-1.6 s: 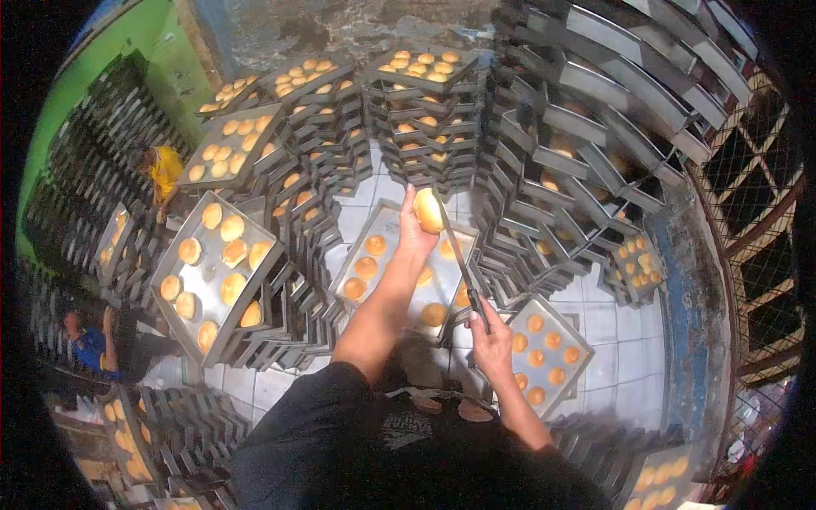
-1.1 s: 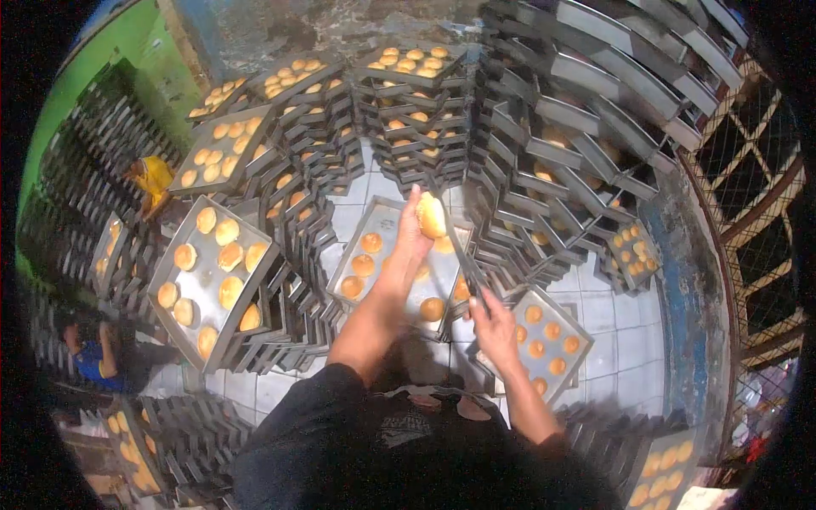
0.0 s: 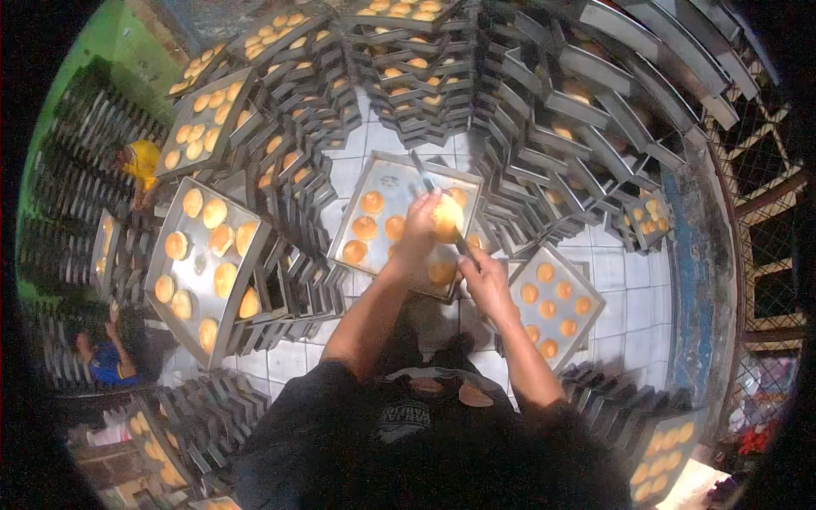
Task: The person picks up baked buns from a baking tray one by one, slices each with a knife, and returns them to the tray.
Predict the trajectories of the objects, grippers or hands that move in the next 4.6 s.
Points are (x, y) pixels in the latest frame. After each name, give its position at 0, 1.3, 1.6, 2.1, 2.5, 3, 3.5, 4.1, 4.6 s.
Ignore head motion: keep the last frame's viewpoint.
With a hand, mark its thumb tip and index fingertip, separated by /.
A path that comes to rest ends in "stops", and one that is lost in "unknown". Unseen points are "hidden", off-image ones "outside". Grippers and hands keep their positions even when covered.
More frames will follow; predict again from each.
long knife with black handle: (451, 224) (471, 314) (478, 256) (475, 228) (481, 238) (490, 244) (491, 268) (467, 236) (439, 237)
golden round bun: (445, 218) (401, 188) stops
golden round bun: (456, 196) (457, 201) (447, 196) (439, 173) (442, 181) (453, 189) (458, 214) (466, 228) (442, 225)
left hand: (437, 189)/(449, 198) (466, 201)/(455, 191) (442, 187)/(448, 186) (414, 146)/(436, 148) (416, 155)/(439, 157) (440, 162)/(453, 165) (462, 186)/(468, 184) (460, 203)/(472, 202) (434, 206)/(442, 208)
right hand: (463, 268)/(465, 253) (471, 345)/(472, 339) (480, 298)/(481, 289) (489, 289)/(494, 268) (499, 306)/(503, 283) (502, 293)/(505, 272) (502, 314)/(506, 292) (477, 278)/(477, 264) (443, 268)/(444, 261)

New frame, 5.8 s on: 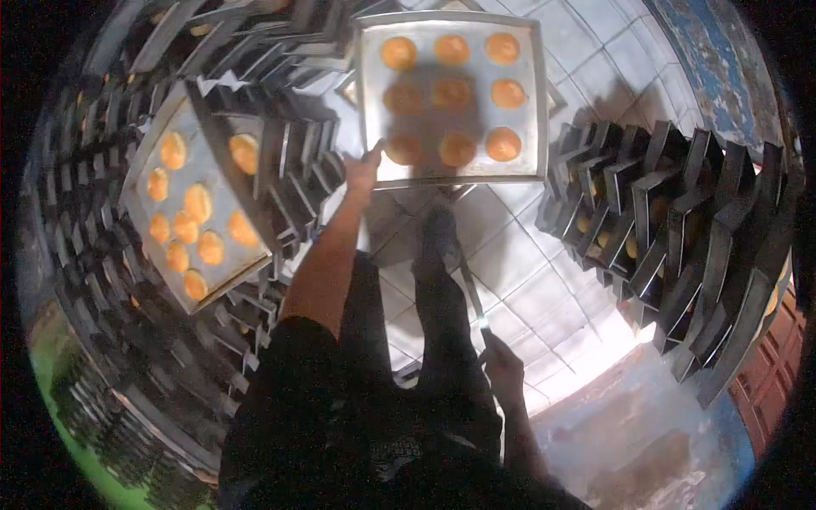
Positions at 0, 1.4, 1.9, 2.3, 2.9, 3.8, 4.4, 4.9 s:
long knife with black handle: (474, 296) (128, 407) (116, 344) (89, 342) (85, 446) hidden (97, 428) (121, 400)
metal baking tray of buns: (451, 99) (166, 222) (167, 211) stops
golden round bun: (402, 149) (402, 149) (272, 213) (205, 234) (91, 367) (92, 340) (99, 364) (116, 359)
left hand: (379, 144)/(355, 149) (213, 319)/(217, 313) (191, 280)/(186, 277) (137, 328)/(138, 308) (85, 425)/(75, 409) (68, 405)/(68, 397) (79, 400)/(78, 387) (99, 387)/(93, 365)
right hand: (484, 349)/(485, 329) (175, 468)/(161, 436) (162, 427)/(154, 392) (123, 391)/(120, 358) (106, 466)/(90, 438) (101, 470)/(85, 436) (126, 456)/(105, 427) (145, 423)/(132, 396)

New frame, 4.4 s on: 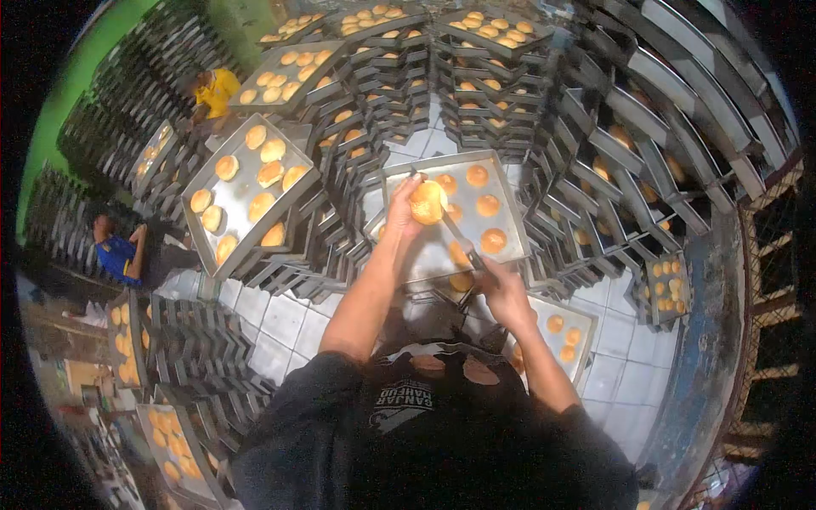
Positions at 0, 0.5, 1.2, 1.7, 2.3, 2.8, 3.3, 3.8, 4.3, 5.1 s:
long knife with black handle: (453, 227) (446, 244) (475, 308) (486, 288) (470, 191) (482, 204) (473, 220) (472, 229) (471, 231) (477, 329)
golden round bun: (428, 201) (419, 211) (425, 253) stops
golden round bun: (460, 251) (460, 251) (460, 251) (462, 259) (443, 169) (459, 173) (451, 190) (463, 217) (464, 213) (454, 248)
left hand: (420, 176)/(428, 179) (399, 185)/(417, 187) (430, 236)/(423, 236) (470, 254)/(463, 239) (419, 146)/(440, 151) (452, 147)/(469, 155) (455, 164)/(461, 170) (458, 184)/(463, 188) (460, 188)/(465, 191) (451, 238)/(446, 231)
right hand: (477, 275)/(478, 254) (468, 281)/(467, 266) (485, 350)/(483, 349) (488, 321)/(489, 315) (484, 251)/(486, 232) (496, 253)/(496, 237) (484, 266)/(487, 249) (478, 266)/(481, 251) (480, 265)/(481, 247) (479, 348)/(477, 350)

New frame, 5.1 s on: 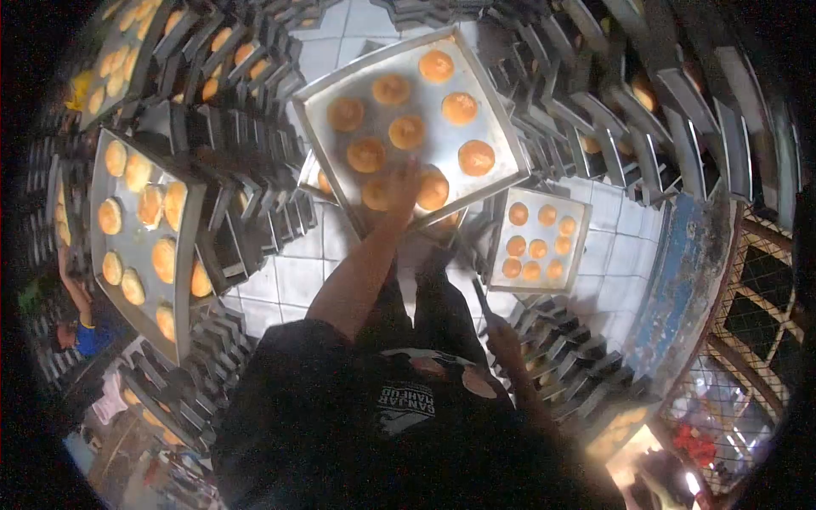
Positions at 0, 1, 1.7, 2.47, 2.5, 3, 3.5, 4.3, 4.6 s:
long knife with black handle: (481, 296) (501, 162) (483, 297) (498, 281) (500, 274) (491, 291) (482, 294) (382, 192) (421, 245)
golden round bun: (366, 156) (371, 164) (385, 205) (443, 229) (453, 233) (452, 264) (434, 257) (401, 213) (369, 172)
left hand: (421, 174)/(410, 162) (332, 146)/(367, 127) (294, 178)/(357, 158) (399, 175)/(413, 164) (412, 179)/(422, 167) (436, 210)/(438, 193) (418, 211)/(410, 179) (370, 184)/(393, 180) (344, 147)/(359, 149)
right hand: (489, 325)/(486, 320) (515, 264)/(517, 233) (517, 349)/(525, 308) (513, 345)/(530, 313) (514, 343)/(530, 307) (503, 351)/(514, 304) (515, 340)/(510, 305) (425, 259)/(423, 233) (450, 305)/(453, 282)

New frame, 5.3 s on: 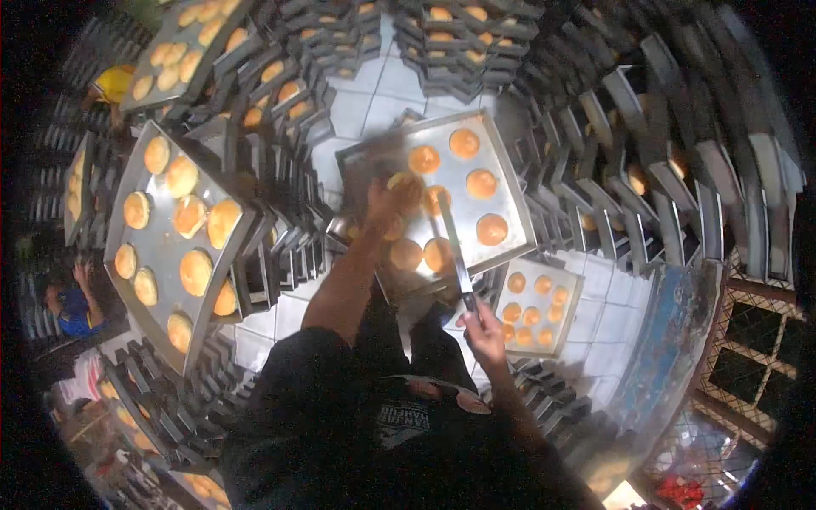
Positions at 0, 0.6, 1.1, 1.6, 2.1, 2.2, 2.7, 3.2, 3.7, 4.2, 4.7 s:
long knife with black handle: (456, 255) (489, 305) (509, 330) (503, 332) (503, 340) (492, 331) (460, 309) (471, 298) (494, 267) (523, 291) (557, 294)
golden round bun: (403, 191) (432, 239) (456, 262) (470, 287) (471, 283) (452, 274) (407, 232) (381, 199) stops
golden round bun: (435, 200) (435, 200) (435, 200) (435, 200) (435, 200) (435, 200) (435, 200) (436, 200) (457, 205) (461, 214) (518, 254)
left hand: (391, 172)/(405, 174) (389, 203)/(426, 208) (436, 228)/(452, 227) (469, 263)/(475, 257) (468, 264)/(474, 260) (448, 256)/(454, 252) (392, 212)/(405, 214) (435, 195)/(424, 186) (463, 207)/(465, 194) (430, 188)/(456, 185) (512, 224)/(529, 220)
right hand: (467, 314)/(471, 295) (506, 363)/(514, 333) (519, 376)/(527, 346) (518, 373)/(522, 347) (519, 372)/(513, 345) (518, 368)/(515, 343) (489, 355)/(486, 332) (488, 348)/(485, 338) (504, 322)/(503, 304) (531, 350)/(534, 322) (550, 352)/(559, 324)

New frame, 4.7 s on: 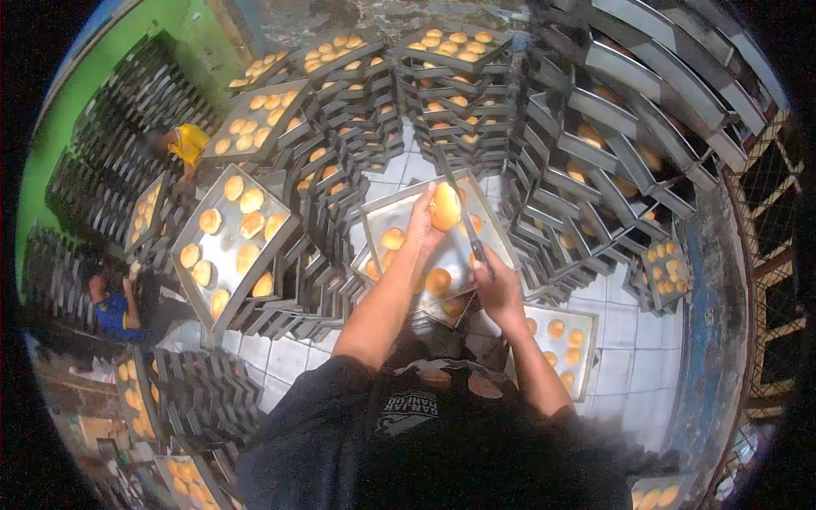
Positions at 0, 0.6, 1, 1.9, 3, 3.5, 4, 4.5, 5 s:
long knife with black handle: (463, 214) (452, 233) (454, 239) (440, 278) (443, 202) (443, 222) (455, 229) (452, 219) (450, 226)
golden round bun: (444, 207) (427, 206) (433, 208) (432, 239) (428, 244) (428, 244) (428, 244) hidden hidden
golden round bun: (423, 211) (423, 211) (423, 211) (423, 211) (412, 182) (412, 186) (428, 201) (445, 217) (444, 220)
left hand: (428, 182)/(445, 184) (427, 180)/(430, 185) (429, 184)/(433, 187) (421, 220)/(431, 227) (395, 170)/(413, 172) (393, 163)/(409, 169) (415, 172)/(432, 183) (438, 187)/(448, 195) (432, 192)/(449, 201)
right hand: (478, 269)/(480, 245) (469, 280)/(472, 261) (468, 281)/(468, 263) (443, 301)/(445, 294) (458, 252)/(462, 233) (467, 277)/(470, 253) (468, 271)/(469, 248) (466, 262)/(463, 244) (462, 256)/(460, 242)

